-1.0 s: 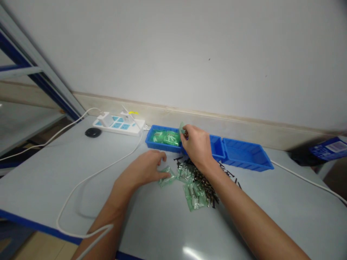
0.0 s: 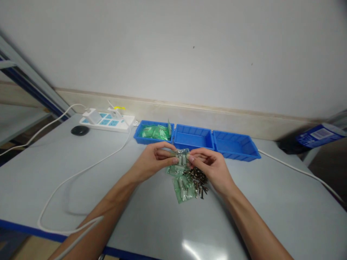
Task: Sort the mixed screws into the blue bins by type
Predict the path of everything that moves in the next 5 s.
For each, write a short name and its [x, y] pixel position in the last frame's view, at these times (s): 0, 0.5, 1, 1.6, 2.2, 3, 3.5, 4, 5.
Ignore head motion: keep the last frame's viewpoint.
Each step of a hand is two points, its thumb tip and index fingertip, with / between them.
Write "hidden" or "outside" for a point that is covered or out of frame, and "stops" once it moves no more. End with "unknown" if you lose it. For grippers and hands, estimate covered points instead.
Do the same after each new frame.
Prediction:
small green plastic bag of screws: [182, 158] [166, 115] [161, 129] [163, 131] [163, 131] [163, 131] hidden hidden hidden
small green plastic bag of screws: [176, 170] [176, 170] [176, 170] [176, 170] [177, 162] [177, 133] [164, 129] [164, 130] [164, 132]
left hand: [180, 161]/[177, 153] [166, 154]/[165, 158] [173, 163]/[171, 157] [171, 173]/[172, 163] [175, 173]/[179, 153] [172, 162]/[168, 163] [176, 181]/[170, 174] [178, 183]/[171, 175] [183, 189]/[179, 179]
right hand: [186, 160]/[187, 155] [175, 118]/[169, 113] [166, 125]/[159, 125] [181, 141]/[176, 138] [181, 168]/[179, 156] [176, 131]/[178, 129] [171, 126]/[168, 124] unknown

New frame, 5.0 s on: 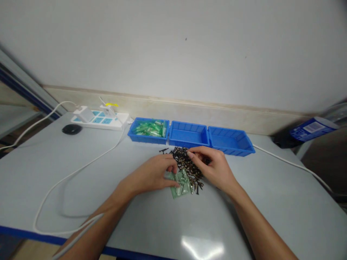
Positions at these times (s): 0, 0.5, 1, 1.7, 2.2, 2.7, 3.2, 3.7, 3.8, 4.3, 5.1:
small green plastic bag of screws: [180, 184] [178, 155] [179, 136] [173, 124] [166, 128] [157, 128] stops
black screw: hidden hidden hidden hidden hidden hidden hidden hidden hidden [184, 153] [189, 131]
left hand: [178, 185]/[174, 175] [178, 156]/[167, 153] [165, 135]/[162, 127] [152, 128]/[150, 127] [152, 136]/[152, 128] [147, 134]/[149, 131] [152, 144]/[153, 146] [159, 152]/[161, 153] [159, 150]/[160, 152] [175, 151]/[177, 150] [173, 149]/[178, 145]
right hand: [189, 154]/[186, 155] [182, 160]/[182, 154] [179, 140]/[185, 136] [173, 126]/[174, 117] [165, 130]/[172, 131] [162, 129]/[161, 126] [160, 125]/[157, 124] [180, 134]/[176, 133] [188, 140]/[184, 138] [188, 157]/[183, 149] [205, 143]/[204, 137]

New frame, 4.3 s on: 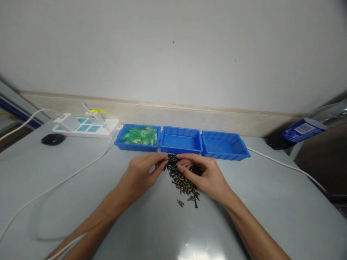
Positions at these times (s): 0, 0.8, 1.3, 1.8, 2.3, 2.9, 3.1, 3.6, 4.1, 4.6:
black screw: [177, 162] [181, 138] hidden hidden hidden hidden hidden hidden hidden hidden
black screw: hidden hidden hidden hidden [160, 161] [173, 166] [180, 160] [185, 149] [189, 148] [183, 141]
left hand: [166, 161]/[168, 159] [164, 159]/[170, 154] [155, 161]/[163, 159] [153, 165]/[160, 163] [157, 163]/[161, 159] [169, 167]/[170, 165] [162, 163]/[166, 158] [151, 159]/[158, 158] [155, 162]/[163, 161] [164, 160]/[168, 159]
right hand: [180, 167]/[175, 157] [198, 150]/[197, 143] [199, 149]/[197, 142] [197, 155]/[193, 147] [189, 163]/[183, 156] [179, 169]/[177, 163] [184, 162]/[182, 158] [195, 153]/[190, 149] [196, 151]/[192, 147] [187, 158]/[184, 154]

